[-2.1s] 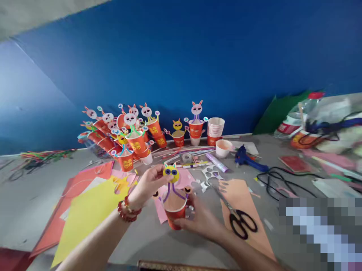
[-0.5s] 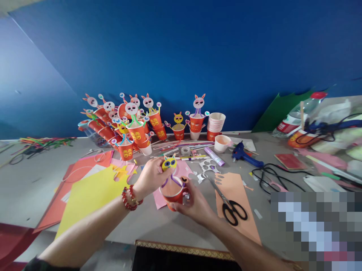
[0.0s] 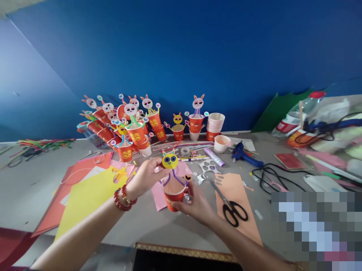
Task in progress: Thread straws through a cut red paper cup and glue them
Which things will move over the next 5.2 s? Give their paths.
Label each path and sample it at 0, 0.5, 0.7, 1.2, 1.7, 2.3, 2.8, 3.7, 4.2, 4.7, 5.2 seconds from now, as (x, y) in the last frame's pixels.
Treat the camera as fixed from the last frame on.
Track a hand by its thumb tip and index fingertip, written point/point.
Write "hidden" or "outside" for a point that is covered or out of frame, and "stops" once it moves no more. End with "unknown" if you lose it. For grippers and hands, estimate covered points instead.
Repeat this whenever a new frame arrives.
red paper cup puppet with yellow cat face and purple straws: (174, 191) (173, 192) (173, 192) (173, 192) (173, 192) (175, 190) (177, 187) (175, 184) (176, 183) (175, 182) (175, 180)
left hand: (171, 169)/(171, 168) (170, 168)/(171, 167) (171, 167)/(170, 168) (172, 168)/(172, 168) (171, 168)/(170, 171) (171, 167)/(171, 169) (158, 169)/(169, 163) (172, 192)/(176, 175) (173, 188)/(177, 174) (173, 188)/(176, 175) (172, 186)/(175, 171)
right hand: (172, 203)/(177, 182) (173, 205)/(176, 182) (173, 205)/(176, 183) (173, 204)/(176, 182) (173, 204)/(176, 183) (174, 201)/(177, 180) (175, 197)/(180, 178) (175, 191)/(175, 177) (176, 189)/(177, 175) (176, 186)/(177, 174) (177, 183)/(176, 174)

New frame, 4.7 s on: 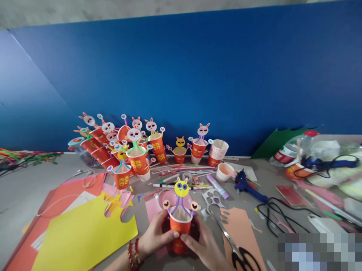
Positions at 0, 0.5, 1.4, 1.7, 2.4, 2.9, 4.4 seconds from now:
red paper cup puppet with yellow cat face and purple straws: (180, 224) (180, 221) (172, 211) (175, 217) (189, 206) (184, 201) (189, 205)
left hand: (178, 233)/(179, 212) (177, 231)/(179, 207) (166, 214)/(167, 196) (172, 235)/(169, 204) (197, 219)/(189, 193) (191, 217)/(182, 187) (196, 218)/(193, 197)
right hand: (183, 233)/(182, 212) (184, 230)/(181, 213) (188, 225)/(184, 232) (186, 239)/(179, 235) (192, 226)/(187, 233) (184, 227)/(183, 235) (193, 220)/(188, 225)

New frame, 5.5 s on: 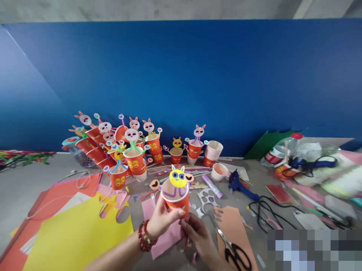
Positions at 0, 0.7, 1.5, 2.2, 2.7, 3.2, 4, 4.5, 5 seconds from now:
red paper cup puppet with yellow cat face and purple straws: (176, 197) (179, 198) (184, 203) (174, 191) (180, 197) (182, 199) (175, 193) (172, 191) (184, 201)
left hand: (183, 209)/(179, 194) (185, 209)/(182, 196) (189, 215)/(193, 205) (178, 199)/(182, 192) (184, 206)/(185, 198) (187, 210)/(187, 201) (180, 203)/(181, 192) (178, 200)/(179, 188) (192, 218)/(189, 202)
right hand: (182, 222)/(183, 229) (183, 220)/(181, 230) (189, 220)/(185, 226) (182, 221)/(181, 230) (183, 220)/(183, 229) (185, 218)/(185, 226) (182, 219)/(183, 229) (181, 220)/(182, 229) (188, 218)/(183, 219)

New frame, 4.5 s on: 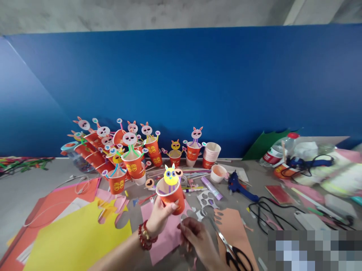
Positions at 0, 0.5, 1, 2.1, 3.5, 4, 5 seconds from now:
red paper cup puppet with yellow cat face and purple straws: (171, 193) (183, 204) (172, 190) (174, 191) (179, 191) (186, 210) (155, 191)
left hand: (176, 202)/(178, 191) (191, 221)/(188, 205) (179, 202)/(175, 190) (181, 205)/(178, 193) (186, 206)/(182, 193) (184, 228)/(179, 199) (160, 205)/(155, 188)
right hand: (180, 223)/(182, 233) (187, 221)/(183, 223) (181, 223)/(180, 234) (181, 223)/(180, 235) (189, 215)/(189, 202) (185, 227)/(188, 206) (180, 228)/(176, 218)

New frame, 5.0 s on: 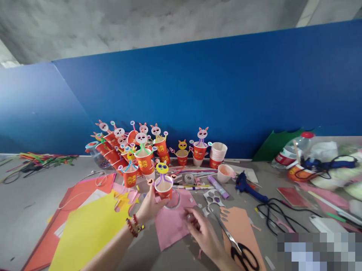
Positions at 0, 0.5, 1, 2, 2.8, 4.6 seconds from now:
red paper cup puppet with yellow cat face and purple straws: (163, 186) (172, 163) (171, 163) (183, 175) (198, 189) (102, 171)
left hand: (168, 198)/(163, 183) (176, 173)/(171, 162) (174, 171)/(168, 161) (184, 187)/(177, 170) (184, 226)/(189, 211) (109, 178)/(102, 173)
right hand: (186, 219)/(183, 211) (185, 218)/(182, 215) (185, 219)/(182, 221) (195, 210)/(196, 195) (197, 196)/(200, 182) (184, 211)/(183, 199)

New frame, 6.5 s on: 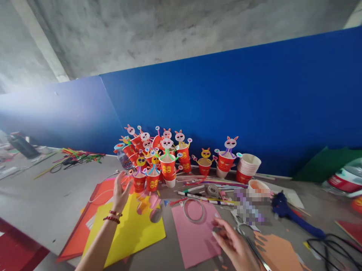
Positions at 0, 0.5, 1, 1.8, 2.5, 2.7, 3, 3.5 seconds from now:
thin white tape roll: (194, 210) (194, 210) (204, 226) (193, 213) (176, 205) stops
left hand: (131, 180)/(125, 172) (192, 225)/(193, 204) (201, 235)/(201, 238) (197, 227)/(196, 228) (198, 240)/(205, 226) (196, 233)/(202, 223) stops
right hand: (215, 233)/(212, 222) (216, 237)/(211, 238) (217, 239)/(212, 223) (218, 238)/(211, 227) (219, 243)/(209, 236) (219, 244)/(209, 233) (231, 222)/(225, 211) (251, 165)/(248, 166)

